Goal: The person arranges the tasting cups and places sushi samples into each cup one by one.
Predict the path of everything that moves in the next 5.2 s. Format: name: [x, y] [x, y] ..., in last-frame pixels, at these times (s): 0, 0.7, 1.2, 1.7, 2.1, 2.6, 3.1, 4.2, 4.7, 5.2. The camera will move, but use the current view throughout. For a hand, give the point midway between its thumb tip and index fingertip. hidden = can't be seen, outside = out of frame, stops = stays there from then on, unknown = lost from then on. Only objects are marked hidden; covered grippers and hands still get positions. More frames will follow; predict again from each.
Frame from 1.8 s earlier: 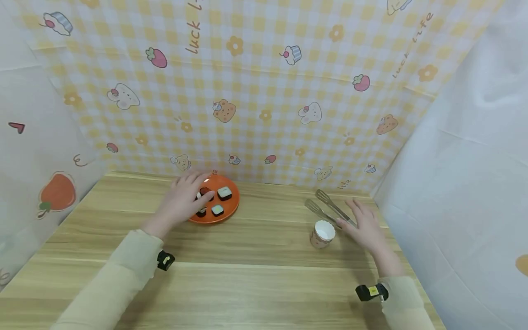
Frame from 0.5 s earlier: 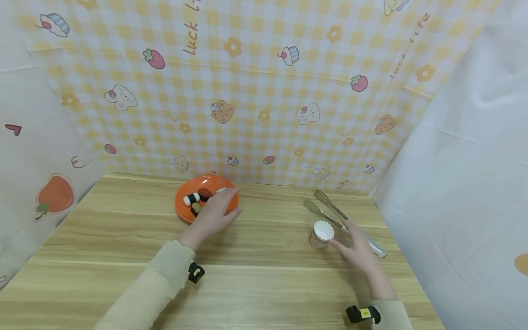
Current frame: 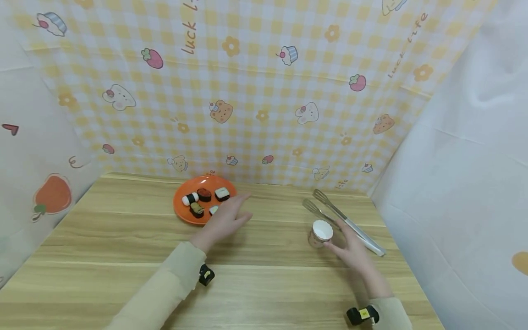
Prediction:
white patterned paper cup: [322, 231] [322, 231] [322, 231] [322, 231] [322, 231] [322, 231] [321, 230] [314, 230] [310, 230] [308, 228]
stack of paper cups with pink-brown sides: [319, 237] [319, 237] [319, 237] [319, 237] [319, 237] [320, 237] [319, 237] [313, 236] [310, 236] [308, 235]
left hand: [249, 204] [265, 214] [276, 217] [287, 223] [295, 228] [307, 232] [311, 233] [305, 231] [303, 230] [300, 229]
right hand: [328, 232] [326, 234] [325, 233] [322, 235] [322, 235] [319, 236] [317, 237] [311, 237] [307, 239] [305, 236]

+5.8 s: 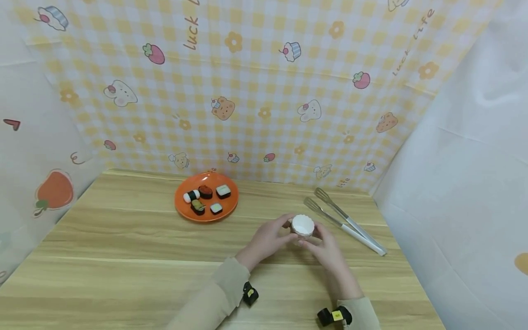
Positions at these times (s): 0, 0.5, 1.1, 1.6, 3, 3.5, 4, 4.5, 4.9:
white patterned paper cup: [303, 225] [298, 224] [293, 219] [291, 217] [287, 215] [287, 214] [288, 212] stops
stack of paper cups with pink-brown sides: [302, 232] [297, 230] [293, 227] [291, 224] stops
left hand: [296, 227] [290, 224] [286, 220] [284, 216] [279, 222] [278, 221] [280, 219] stops
right hand: [300, 233] [295, 231] [290, 226] [289, 223] [283, 220] [282, 221] [282, 219] stops

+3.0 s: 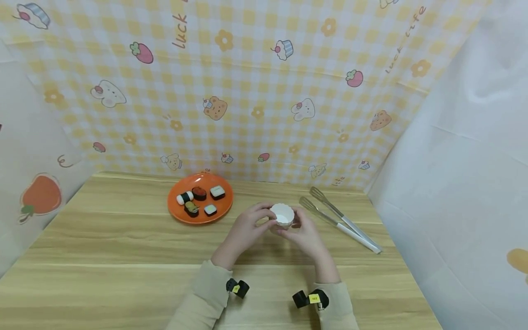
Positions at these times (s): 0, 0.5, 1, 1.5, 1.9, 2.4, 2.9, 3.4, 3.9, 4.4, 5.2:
white patterned paper cup: [282, 215] [282, 215] [283, 213] [284, 211] [283, 211] [284, 208] [283, 202] [277, 194] [268, 192] [261, 194] [253, 201]
left hand: [273, 222] [273, 222] [275, 220] [276, 218] [275, 218] [275, 215] [274, 209] [268, 201] [260, 199] [254, 200] [247, 206]

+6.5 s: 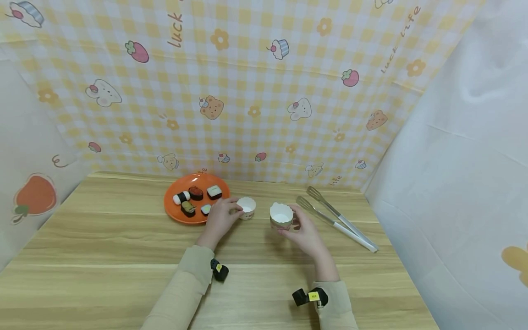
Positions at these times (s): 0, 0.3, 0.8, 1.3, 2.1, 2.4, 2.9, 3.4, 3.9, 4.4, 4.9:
left hand: [240, 213] [240, 213] [240, 210] [244, 206] [261, 204] [266, 210] [271, 217] stops

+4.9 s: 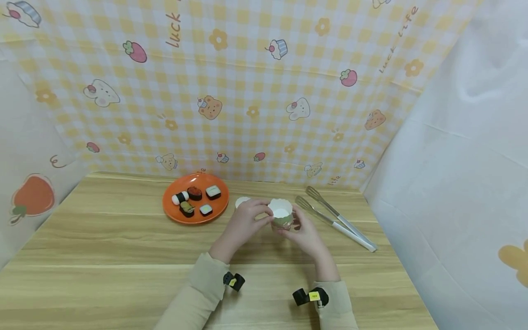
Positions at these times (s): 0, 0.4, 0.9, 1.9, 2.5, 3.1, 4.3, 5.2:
green paper cup: [280, 212] [280, 208] [279, 204] [271, 199] [268, 201] [268, 206] [269, 210] [268, 211]
stack of paper cups with pink-brown sides: [282, 223] [284, 221] [286, 221] [294, 218] stops
left hand: [270, 219] [269, 216] [269, 212] [263, 205] [261, 208] [261, 212] stops
right hand: [279, 219] [280, 219] [282, 219] [291, 218] stops

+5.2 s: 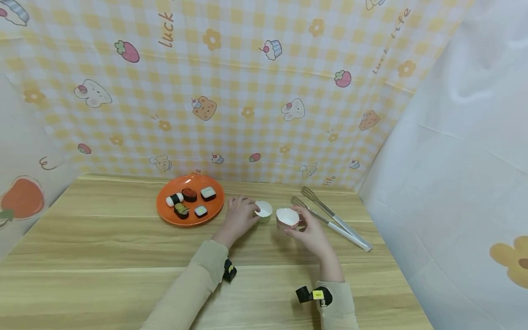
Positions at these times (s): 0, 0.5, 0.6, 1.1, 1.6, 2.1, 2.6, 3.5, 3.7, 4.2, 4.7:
stack of paper cups with pink-brown sides: [287, 219] [285, 220] [285, 220] [285, 219] [284, 219] [283, 220] [279, 221] [276, 225] [274, 226] stops
left hand: [257, 216] [259, 210] [259, 209] [263, 207] [265, 212] [263, 217] [263, 221] [265, 228] [263, 230] stops
right hand: [284, 220] [283, 220] [283, 220] [283, 219] [282, 219] [278, 221] [277, 223] [272, 226] [272, 227] [271, 230] [270, 233]

